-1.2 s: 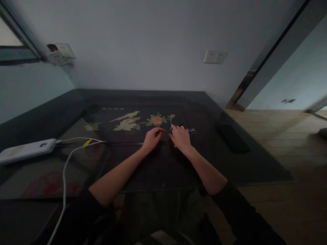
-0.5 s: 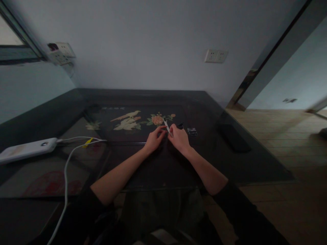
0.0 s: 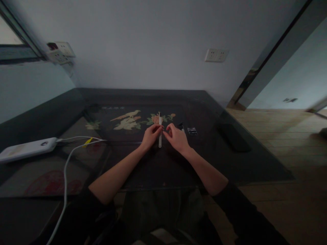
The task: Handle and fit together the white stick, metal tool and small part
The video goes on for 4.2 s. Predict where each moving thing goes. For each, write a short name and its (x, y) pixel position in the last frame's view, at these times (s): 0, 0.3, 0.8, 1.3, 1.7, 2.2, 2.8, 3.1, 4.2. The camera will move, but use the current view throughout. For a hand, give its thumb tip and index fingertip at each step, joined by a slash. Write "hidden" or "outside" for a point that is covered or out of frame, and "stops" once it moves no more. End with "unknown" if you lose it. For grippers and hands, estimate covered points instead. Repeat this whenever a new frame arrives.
white stick: (160, 131) (150, 128) (145, 134) stops
black and silver razor handle: (179, 127) (180, 127) (181, 128) (166, 131) (161, 132) (156, 134) stops
small clear plastic razor cap: (192, 130) (192, 130) (192, 130) (192, 130) (192, 130) (192, 130) (190, 130) (172, 131) (169, 132)
left hand: (161, 128)/(163, 128) (153, 125)/(153, 124) (147, 129)/(148, 129) (147, 130)/(148, 129) (147, 130)/(148, 129) (146, 129)/(147, 128) (146, 129)/(145, 127) (152, 129)/(152, 128) (157, 134)/(158, 132)
right hand: (164, 132)/(167, 130) (180, 129)/(181, 126) (183, 134)/(182, 130) (167, 136)/(166, 133) (155, 135)/(155, 129) (164, 127)/(165, 125) (191, 135)/(191, 128) (173, 136)/(173, 129) (169, 136)/(169, 129)

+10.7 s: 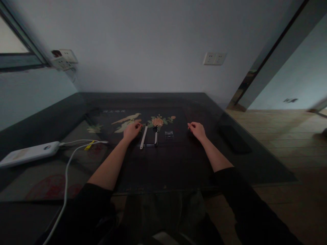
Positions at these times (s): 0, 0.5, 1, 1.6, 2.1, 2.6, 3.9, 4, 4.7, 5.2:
black and silver razor handle: (156, 137) (156, 137) (156, 137) (156, 137) (156, 137) (156, 137) (157, 134) (157, 134) (160, 125) (163, 128)
left hand: (141, 126)/(141, 126) (141, 126)/(141, 126) (141, 127)/(141, 127) (140, 126)/(141, 127) (140, 127)/(142, 127) (140, 124)/(141, 123) (160, 136)/(155, 138) (160, 135)/(156, 138) (161, 129)/(159, 125) (164, 131)/(166, 125)
right hand: (188, 124)/(189, 130) (188, 124)/(189, 130) (188, 124)/(189, 130) (188, 124)/(189, 130) (188, 124)/(189, 130) (187, 125)/(189, 130) (187, 125)/(188, 130) (187, 125)/(188, 130) (185, 125)/(186, 131) (174, 122)/(173, 127)

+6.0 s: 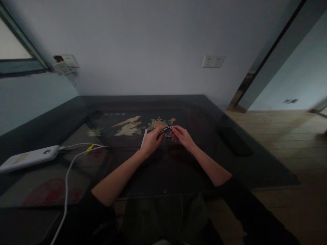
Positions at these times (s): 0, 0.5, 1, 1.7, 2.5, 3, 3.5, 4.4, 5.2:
black and silver razor handle: (163, 131) (164, 131) (165, 131) (166, 131) (166, 130) (166, 130) (166, 129) (159, 126) (157, 131)
left hand: (163, 134)/(167, 126) (163, 135)/(167, 127) (163, 135)/(168, 127) (162, 134)/(168, 127) (159, 134)/(169, 127) (159, 133)/(169, 127) (160, 132)/(168, 127) (161, 128)/(163, 122) (159, 135)/(160, 132)

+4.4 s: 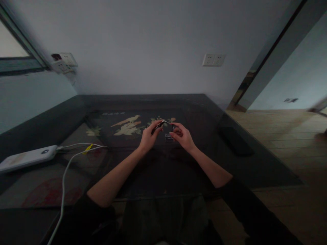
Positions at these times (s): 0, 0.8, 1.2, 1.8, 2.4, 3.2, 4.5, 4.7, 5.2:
black and silver razor handle: (159, 125) (157, 131) (156, 137) (156, 137) (156, 144) stops
razor blade cartridge: (173, 128) (172, 130) (171, 130) (171, 130) (169, 131) (168, 133) (170, 136) (169, 135) (170, 132)
left hand: (161, 128)/(163, 121) (159, 134)/(160, 131) (158, 135)/(161, 130) (159, 138)/(161, 135) (160, 135)/(162, 130) (166, 135)/(167, 132) (168, 136)/(171, 133) (168, 135)/(171, 133) (166, 133)/(167, 131)
right hand: (169, 133)/(170, 125) (168, 134)/(169, 128) (167, 134)/(168, 128) (167, 135)/(168, 129) (166, 137)/(167, 131) (169, 131)/(170, 139) (170, 133)/(168, 140) (169, 134)/(167, 138) (174, 129)/(169, 136)

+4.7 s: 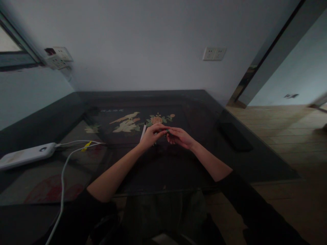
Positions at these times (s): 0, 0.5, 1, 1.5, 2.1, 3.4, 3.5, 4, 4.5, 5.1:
white stick: (143, 133) (143, 133) (143, 133) (143, 133) (142, 137) (178, 118) (179, 119) (179, 120) stops
razor blade cartridge: (169, 131) (169, 129) (170, 129) (170, 130) (172, 125) (185, 115) (185, 116) (186, 117) stops
left hand: (167, 131)/(170, 129) (165, 130)/(166, 127) (166, 131)/(167, 127) (165, 128)/(165, 118) (146, 133)/(142, 136) (171, 131)/(171, 122) (171, 132)/(171, 122) (172, 133)/(171, 123) (171, 134)/(171, 124) (173, 135)/(172, 125)
right hand: (168, 130)/(166, 135) (173, 125)/(168, 132) (174, 127)/(165, 131) (175, 131)/(166, 130) (175, 125)/(168, 127) (187, 116)/(181, 118) (186, 116)/(182, 118) (186, 117)/(182, 118) (185, 117)/(182, 120) (186, 118)/(183, 123)

